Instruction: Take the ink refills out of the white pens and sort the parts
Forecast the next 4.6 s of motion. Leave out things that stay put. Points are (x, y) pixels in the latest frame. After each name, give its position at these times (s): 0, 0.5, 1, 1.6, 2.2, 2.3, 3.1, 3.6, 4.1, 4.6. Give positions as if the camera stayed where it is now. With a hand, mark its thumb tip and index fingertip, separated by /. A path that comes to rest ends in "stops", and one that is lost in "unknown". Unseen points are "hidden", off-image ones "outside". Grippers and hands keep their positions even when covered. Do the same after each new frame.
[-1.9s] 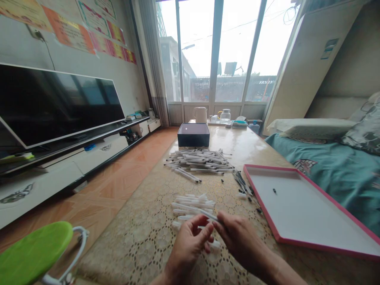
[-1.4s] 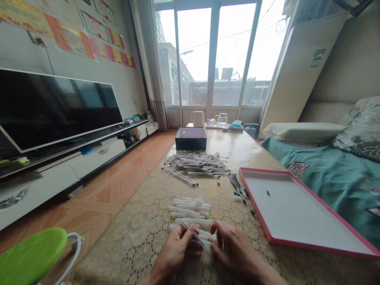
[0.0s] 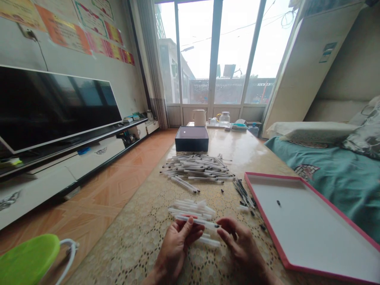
white pen: (197, 222) (197, 221) (196, 221) (196, 221) (196, 221) (195, 220) (183, 212) (200, 217) stops
thin ink refill: hidden hidden hidden hidden hidden hidden (236, 197) (242, 203) hidden hidden
left hand: (195, 219)/(194, 220) (196, 219)/(194, 219) (195, 218)/(194, 218) (195, 218)/(195, 218) (195, 218)/(194, 218) (194, 217)/(193, 217) (188, 215)/(184, 213) (198, 223)/(192, 211) (195, 222)/(192, 213) (201, 228)/(197, 216)
right hand: (219, 228)/(218, 233) (218, 226)/(217, 233) (219, 226)/(218, 235) (219, 227)/(218, 235) (220, 226)/(218, 237) (219, 227)/(218, 230) (249, 213)/(249, 217) (241, 211)/(241, 211) (193, 186)/(194, 183) (194, 185)/(195, 181)

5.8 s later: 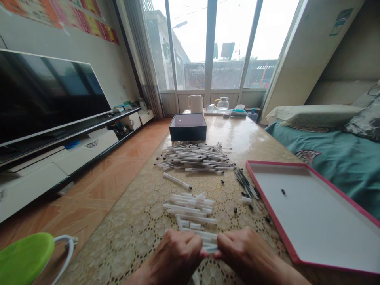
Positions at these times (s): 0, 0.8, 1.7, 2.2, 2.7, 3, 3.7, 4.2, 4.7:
white pen: (208, 248) (218, 224) (197, 203) (196, 216) (186, 218) stops
bunch of empty white pen barrels: (191, 215) (191, 215) (192, 192) (188, 193) stops
left hand: (193, 242)/(188, 256) outside/(159, 249) (185, 184)/(189, 174) (187, 212)/(188, 205) (182, 211)/(185, 211) stops
right hand: (222, 242)/(233, 246) (226, 240)/(229, 235) (202, 205)/(203, 203) (203, 227)/(206, 237) (214, 219)/(213, 238) (211, 223)/(214, 241) (213, 219)/(212, 235) (212, 220)/(211, 226) (213, 219)/(211, 229)

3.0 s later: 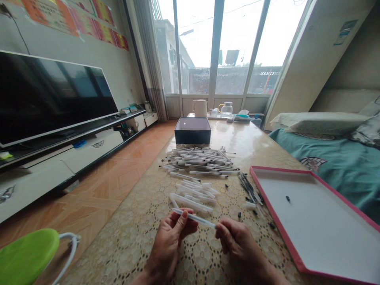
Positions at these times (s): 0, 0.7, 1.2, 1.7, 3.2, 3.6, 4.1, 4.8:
white pen: (194, 218) (193, 216) (194, 216) (193, 215) (193, 215) (191, 212) (183, 207) (201, 230)
thin ink refill: hidden hidden hidden hidden hidden (214, 216) (210, 210) (243, 192)
left hand: (189, 212)/(192, 212) (188, 211)/(190, 212) (188, 211)/(191, 212) (189, 211)/(191, 211) (189, 210)/(191, 210) (186, 210)/(188, 209) (179, 206)/(175, 204) (193, 229)/(199, 224)
right hand: (216, 225)/(219, 243) (218, 221)/(216, 237) (217, 222)/(215, 228) (218, 221)/(216, 231) (217, 223)/(215, 220) (219, 219)/(219, 224) (229, 213)/(230, 222) (251, 195)/(252, 199)

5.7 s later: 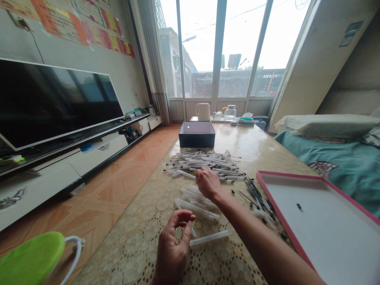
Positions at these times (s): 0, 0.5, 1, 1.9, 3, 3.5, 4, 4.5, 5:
white pen: (190, 176) (223, 243) (219, 259) (229, 223) (196, 241) stops
left hand: (192, 222)/(192, 217) (209, 242)/(209, 243) (219, 259)/(216, 265) (196, 224)/(198, 210) (191, 237)/(190, 234) stops
right hand: (197, 178)/(198, 177) (241, 254)/(238, 256) (221, 261)/(232, 273) (235, 235)/(237, 243) (221, 242)/(224, 257) (221, 244)/(221, 251) (221, 245)/(219, 249) (222, 243)/(221, 252) (221, 245)/(218, 246)

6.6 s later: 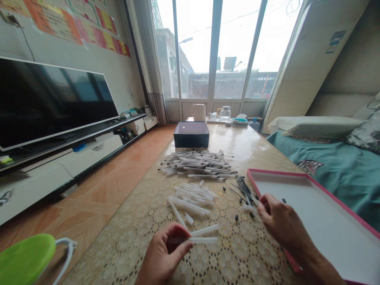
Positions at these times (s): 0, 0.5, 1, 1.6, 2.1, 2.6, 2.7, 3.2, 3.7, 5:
white pen: (200, 177) (200, 177) (198, 177) (201, 232) (207, 250) (223, 206) (216, 213) (197, 234) (192, 225) (192, 225)
left hand: (195, 240)/(191, 240) (188, 238)/(193, 233) (184, 235)/(188, 231) (191, 242)/(194, 220) (203, 252)/(197, 258) (184, 221)/(183, 231) (186, 220)/(187, 213) (202, 234)/(203, 232) (186, 223)/(187, 222) (187, 222)/(188, 221)
right hand: (258, 204)/(259, 209) (228, 200)/(226, 202) (205, 176)/(206, 174) (214, 239)/(218, 248) (215, 255)/(217, 268) (233, 217)/(241, 229) (225, 221)/(232, 232) (210, 243)/(209, 252) (216, 230)/(215, 246) (217, 232)/(216, 240)

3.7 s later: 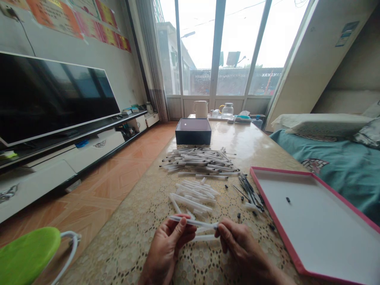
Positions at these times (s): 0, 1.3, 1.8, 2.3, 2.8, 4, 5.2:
white pen: (194, 222) (194, 223) (194, 223) (194, 223) (194, 222) (192, 220) (199, 234)
thin ink refill: hidden hidden hidden hidden hidden (217, 226) (253, 190)
left hand: (187, 220)/(189, 219) (189, 219)/(189, 218) (189, 219)/(190, 219) (189, 219)/(190, 218) (189, 219)/(190, 218) (187, 217)/(187, 216) (194, 238)/(199, 236)
right hand: (219, 227)/(217, 243) (219, 230)/(218, 237) (218, 230)/(217, 234) (220, 228)/(220, 241) (218, 231)/(216, 230) (221, 230)/(221, 234) (264, 189)/(267, 193)

